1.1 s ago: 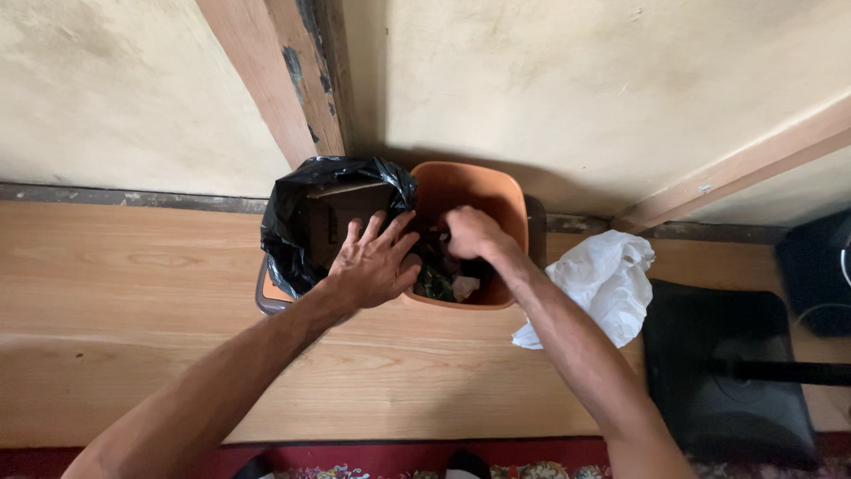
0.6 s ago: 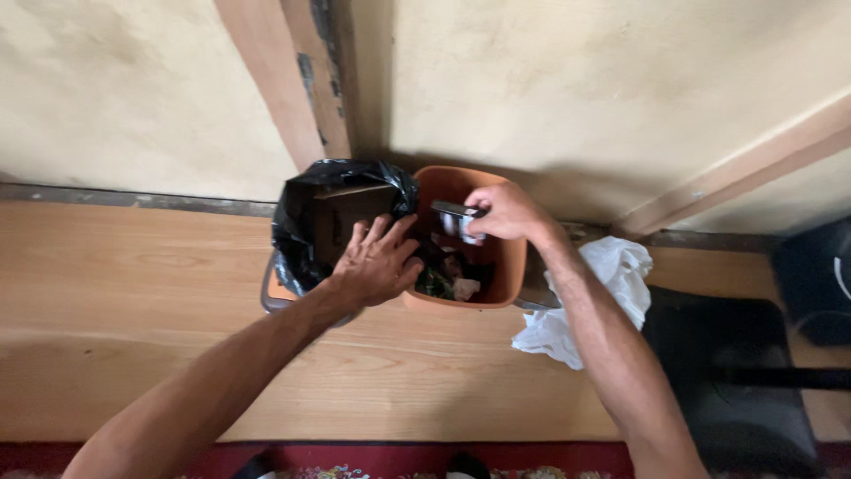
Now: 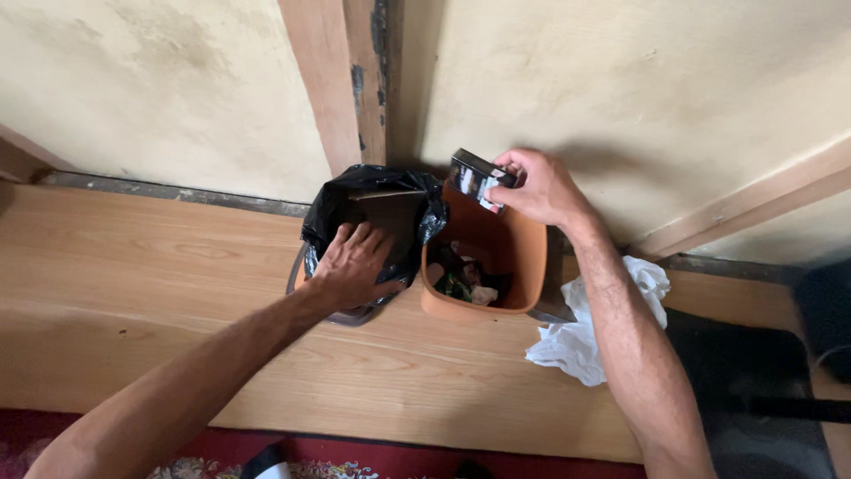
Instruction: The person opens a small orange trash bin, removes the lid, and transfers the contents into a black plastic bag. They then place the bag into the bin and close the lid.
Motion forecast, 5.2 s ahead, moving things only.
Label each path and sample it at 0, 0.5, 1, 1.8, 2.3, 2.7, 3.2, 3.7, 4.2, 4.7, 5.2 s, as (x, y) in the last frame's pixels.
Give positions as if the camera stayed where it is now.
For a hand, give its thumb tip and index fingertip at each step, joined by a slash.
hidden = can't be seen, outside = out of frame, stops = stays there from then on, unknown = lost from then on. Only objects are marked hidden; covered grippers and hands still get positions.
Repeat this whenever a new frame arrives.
small black cigarette pack: (480, 180) (386, 212) (364, 228) hidden hidden hidden hidden hidden hidden hidden hidden
torn brown cardboard piece: (388, 214) (388, 214) (388, 214) (371, 214) (352, 218) (355, 216) (377, 206) (384, 202) (432, 175) (458, 125) (587, 227)
black plastic bag: (372, 233) (364, 241) (371, 237) (371, 243) (371, 241) (376, 252) (383, 252) (387, 245) (383, 240) (373, 233) (378, 239)
left hand: (400, 288)/(388, 238) (362, 296)/(363, 287) (364, 305)/(356, 302) (356, 290)/(358, 282) (358, 280)/(363, 273) (357, 285)/(371, 277) (356, 292)/(353, 282) (338, 302)/(354, 279) (341, 292)/(361, 277) (380, 290)/(379, 269) (462, 299)/(463, 287)
right hand: (493, 194)/(493, 179) (399, 230)/(394, 196) (362, 237)/(372, 219) (401, 208)/(399, 199) (391, 202)/(388, 189) (411, 185)/(405, 176) (433, 173)/(444, 173) (467, 185)/(466, 168) (488, 178)/(492, 172) (517, 146)/(519, 158) (646, 196)/(640, 200)

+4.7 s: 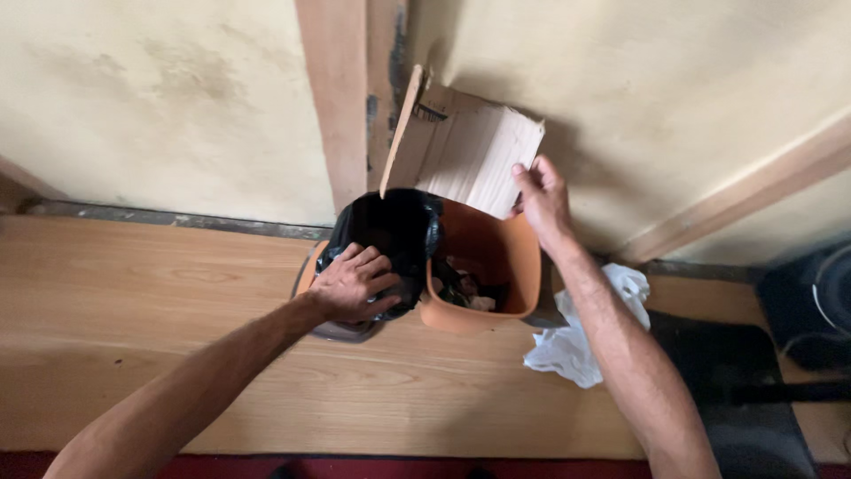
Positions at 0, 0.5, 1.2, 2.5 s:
torn brown cardboard piece: (461, 146) (580, 234) (597, 309) (593, 344)
left hand: (395, 301)/(393, 282) (474, 305)/(475, 294) (531, 318)/(527, 299) (470, 258)/(466, 248)
right hand: (515, 164)/(516, 174) (630, 204)/(625, 208) (620, 270)/(617, 266) (516, 226)/(513, 226)

